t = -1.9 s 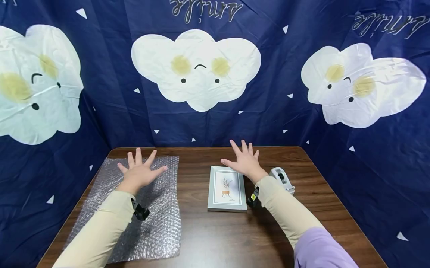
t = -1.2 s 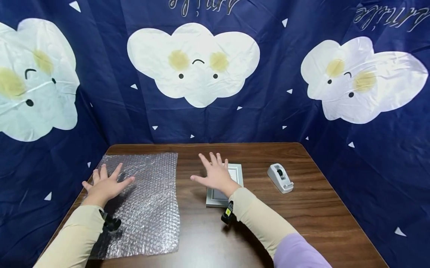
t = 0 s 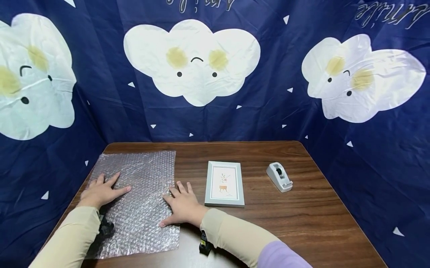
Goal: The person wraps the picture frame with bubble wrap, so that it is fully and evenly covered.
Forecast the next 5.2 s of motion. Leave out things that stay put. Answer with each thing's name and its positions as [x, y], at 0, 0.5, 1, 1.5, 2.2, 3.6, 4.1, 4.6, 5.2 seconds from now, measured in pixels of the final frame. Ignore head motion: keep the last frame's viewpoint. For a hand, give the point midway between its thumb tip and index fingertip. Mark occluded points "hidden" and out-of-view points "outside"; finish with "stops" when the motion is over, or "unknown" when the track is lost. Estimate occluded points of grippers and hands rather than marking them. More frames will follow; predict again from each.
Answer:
clear bubble wrap sheet: [131, 198] [134, 196] [141, 196] [143, 195] [141, 197] [139, 189] stops
left hand: [114, 181] [111, 185] [118, 188] [121, 190] [115, 194] [121, 186] [163, 180] [194, 185] [203, 193]
right hand: [154, 211] [164, 202] [174, 196] [180, 192] [178, 190] [184, 166] [212, 159] [231, 171] [232, 182]

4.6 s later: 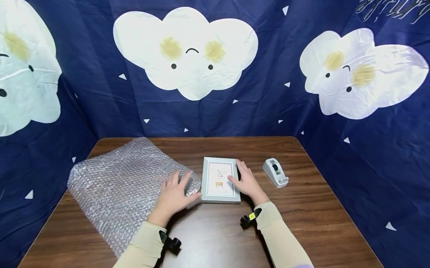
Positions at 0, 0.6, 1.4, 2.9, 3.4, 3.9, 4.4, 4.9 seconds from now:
light blue picture frame: [220, 179] [220, 179] [221, 178] [217, 174] [205, 171] [187, 170] [166, 170] [151, 173]
left hand: [189, 183] [199, 190] [202, 189] [199, 184] [187, 182] [168, 181] [147, 181] [130, 183]
right hand: [227, 168] [228, 179] [227, 189] [224, 183] [211, 180] [194, 179] [174, 179] [158, 180]

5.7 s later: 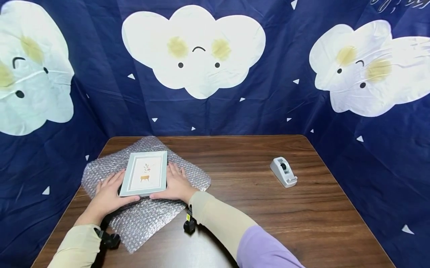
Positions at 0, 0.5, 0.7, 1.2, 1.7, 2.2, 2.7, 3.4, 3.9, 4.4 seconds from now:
clear bubble wrap sheet: [142, 185] [142, 185] [144, 185] [157, 185] [178, 187] [198, 185] [205, 185] stops
light blue picture frame: [145, 173] [146, 175] [147, 175] [160, 176] [181, 178] [201, 177] [207, 177] stops
left hand: [125, 183] [126, 186] [127, 186] [141, 189] [162, 191] [183, 190] [189, 190] stops
right hand: [153, 179] [153, 182] [155, 182] [168, 183] [189, 185] [210, 185] [217, 187] [219, 191] [218, 186] [220, 169]

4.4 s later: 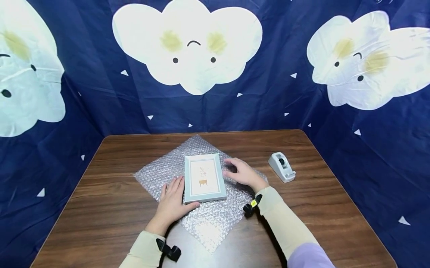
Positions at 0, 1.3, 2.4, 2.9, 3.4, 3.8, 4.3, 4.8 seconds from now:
right hand: [218, 167] [225, 203] [212, 219] [209, 197] [206, 182] [204, 179] stops

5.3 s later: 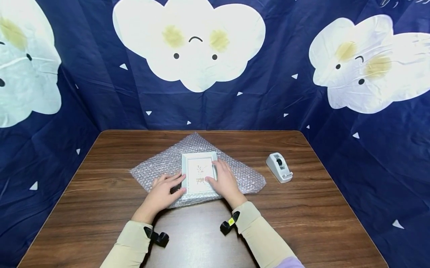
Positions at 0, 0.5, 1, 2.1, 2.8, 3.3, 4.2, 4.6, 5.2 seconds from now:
left hand: [180, 182] [182, 177] [184, 174] [183, 182] stops
right hand: [204, 170] [204, 169] [203, 170] [205, 175] [208, 158] [202, 151] [187, 137] [186, 140] [188, 149]

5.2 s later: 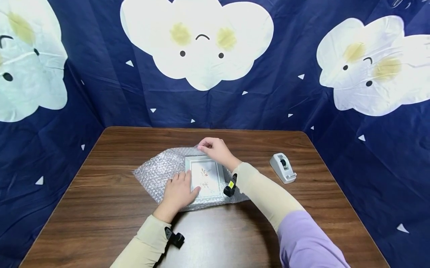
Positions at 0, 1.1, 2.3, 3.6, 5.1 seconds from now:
right hand: [192, 148] [193, 177] [196, 180] [196, 179] [207, 166]

